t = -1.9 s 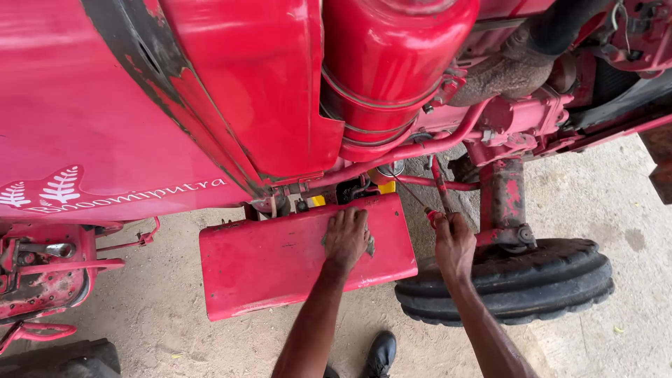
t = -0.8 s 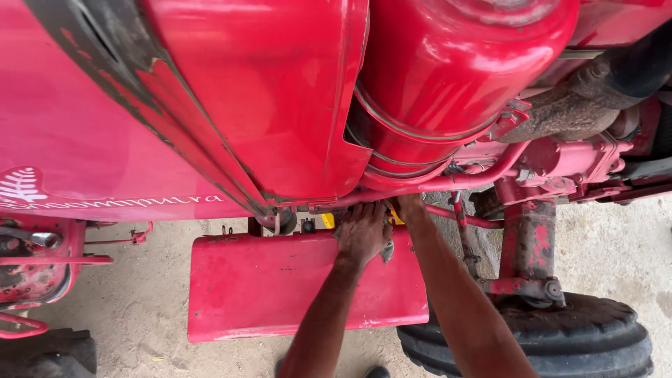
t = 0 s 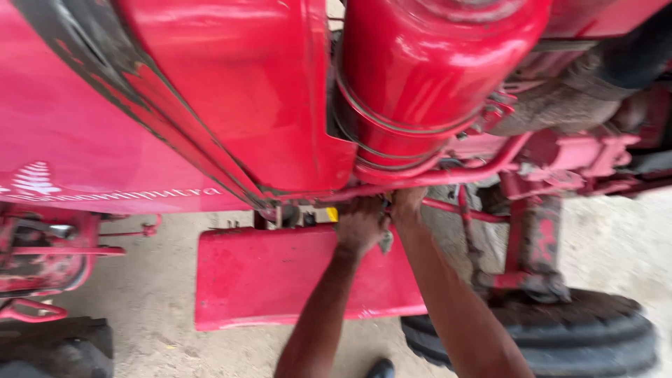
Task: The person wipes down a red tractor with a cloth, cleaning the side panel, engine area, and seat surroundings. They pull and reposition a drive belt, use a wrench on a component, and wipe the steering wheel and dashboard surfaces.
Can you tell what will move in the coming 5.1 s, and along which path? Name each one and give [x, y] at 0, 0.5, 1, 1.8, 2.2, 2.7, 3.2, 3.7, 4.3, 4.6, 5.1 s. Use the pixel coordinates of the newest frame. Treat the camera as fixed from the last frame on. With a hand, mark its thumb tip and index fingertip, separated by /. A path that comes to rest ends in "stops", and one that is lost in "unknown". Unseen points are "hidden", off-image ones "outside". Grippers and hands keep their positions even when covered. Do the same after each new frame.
grey-green cloth rag: [384, 240] [367, 217] [407, 277] [397, 252] [373, 231] [373, 225] [382, 228] [379, 226] [362, 217] [349, 266] [377, 366]
oil dipstick with red handle: hidden [446, 246] [440, 283] [435, 280] [421, 236] [407, 199] hidden hidden hidden hidden hidden
left hand: [385, 216]/[377, 198] [363, 193]/[361, 185] [410, 246]/[416, 244] [401, 224]/[406, 226] [377, 203]/[382, 203] [374, 197]/[376, 196] [381, 207]/[378, 205] [378, 209]/[376, 205] [362, 203]/[360, 202] [346, 238]/[351, 244] [349, 335]/[355, 309]
right hand: [402, 167]/[398, 165] [474, 276]/[473, 264] [474, 322]/[469, 309] [445, 314]/[440, 296] [430, 265]/[424, 249] [411, 217]/[410, 209] [382, 164]/[379, 162] [379, 179]/[376, 164] [402, 178]/[392, 181] [406, 287]/[383, 271] outside/[344, 334]

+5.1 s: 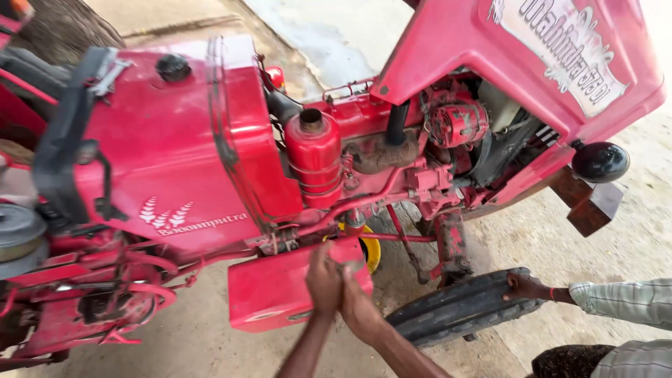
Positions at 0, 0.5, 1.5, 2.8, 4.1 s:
grey-green cloth rag: [346, 270] [323, 253] [357, 216] [396, 231] [391, 142]
left hand: [328, 257]/[327, 243] [325, 269]/[326, 243] [366, 230]/[351, 205] [382, 214]/[397, 198] [380, 157]/[376, 143]
right hand: [352, 272]/[329, 268] [342, 233]/[320, 223] [363, 214]/[355, 211] [407, 223]/[398, 216] [391, 136]/[381, 130]

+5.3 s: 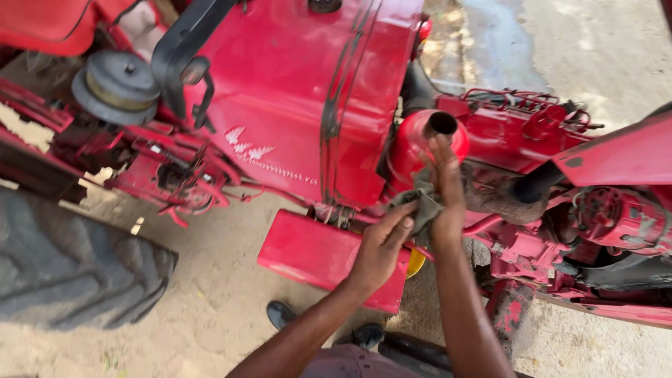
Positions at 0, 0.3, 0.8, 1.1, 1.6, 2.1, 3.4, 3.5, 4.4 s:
grey-green cloth rag: [422, 206] [330, 174] [274, 220] [271, 221] [222, 227] [207, 221] [209, 171] [207, 162] [230, 126]
left hand: [407, 219]/[415, 203] [342, 184]/[337, 156] [272, 212]/[272, 185] [269, 225]/[276, 204] [216, 203]/[214, 186] [188, 216]/[189, 198] [194, 160]/[200, 153] [186, 149]/[186, 138] [222, 136]/[212, 119]
right hand: [457, 163]/[443, 135] [350, 198]/[343, 167] [286, 210]/[284, 189] [277, 211]/[301, 190] [223, 226]/[215, 214] [203, 165]/[206, 164] [196, 118]/[203, 112] [208, 114]/[212, 114] [238, 133]/[235, 114]

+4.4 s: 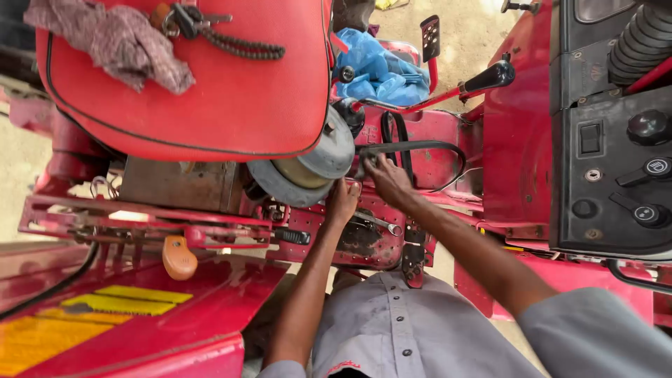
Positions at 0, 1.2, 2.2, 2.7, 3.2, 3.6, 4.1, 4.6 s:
grey-green cloth rag: [363, 166] [374, 196] [293, 241] [295, 276] [291, 296] [270, 281] [320, 268] [299, 304]
left hand: [358, 182]/[340, 163] [349, 183]/[358, 181] [259, 278]/[270, 260] [274, 255]/[253, 233] [305, 224]/[303, 209] [311, 242]/[315, 219] [351, 238]/[344, 217] [261, 257]/[269, 225]
right hand: [378, 173]/[368, 149] [361, 192]/[359, 189] [314, 198]/[305, 199] [298, 262]/[285, 245] [277, 295]/[259, 219] [324, 255]/[276, 207] [325, 227]/[293, 174] [273, 319]/[242, 245]

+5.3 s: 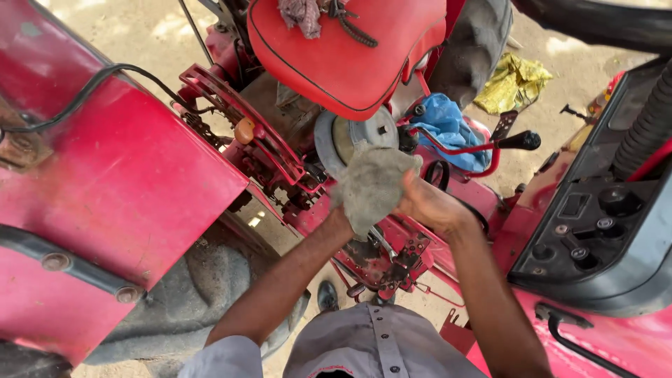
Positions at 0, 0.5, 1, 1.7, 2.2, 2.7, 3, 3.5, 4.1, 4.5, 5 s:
grey-green cloth rag: [374, 186] [349, 183] [375, 187] [380, 185] [383, 200] [459, 309] outside outside outside outside outside
left hand: [399, 184]/[400, 163] [384, 150]/[401, 165] [385, 169]/[391, 163] [399, 172]/[410, 158] [384, 158]/[406, 158] [457, 253]/[472, 265] outside outside outside outside outside
right hand: [417, 165]/[383, 163] [389, 198]/[380, 182] [389, 161]/[387, 166] [406, 167]/[448, 139] [396, 191]/[435, 160] [529, 236]/[507, 200] [645, 361]/[630, 335] outside outside outside outside

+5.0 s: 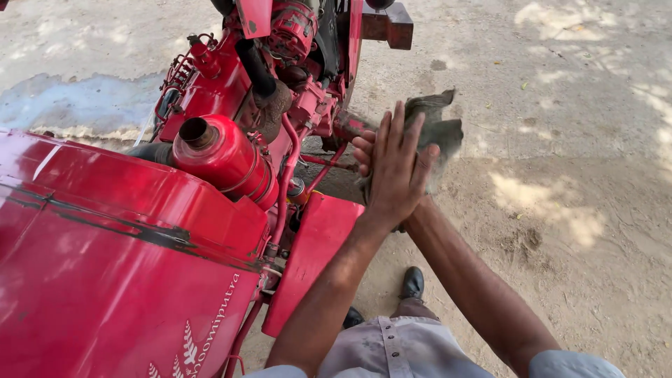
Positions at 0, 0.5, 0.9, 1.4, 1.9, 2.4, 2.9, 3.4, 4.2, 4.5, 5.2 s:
grey-green cloth rag: [425, 136] [381, 208] [382, 140] [348, 240] [335, 225] [340, 193] [293, 192] [343, 182] [336, 198] [327, 200] [313, 212]
left hand: [433, 152]/[421, 116] [331, 159]/[349, 161] [395, 178]/[388, 163] [310, 125]/[323, 101] [355, 123]/[355, 110] [333, 194]/[325, 183] [297, 202]/[300, 179] [345, 176]/[345, 154] [331, 180]/[336, 161] [334, 181]/[332, 169] [297, 182]/[318, 176]
right hand: [402, 136]/[373, 130] [364, 197]/[358, 183] [367, 145]/[357, 142] [345, 194]/[326, 208] [342, 196]/[329, 199] [335, 197]/[328, 191] [311, 224]/[299, 174] [347, 156]/[329, 138] [366, 159]/[344, 131] [384, 163]/[329, 153] [366, 188]/[334, 182]

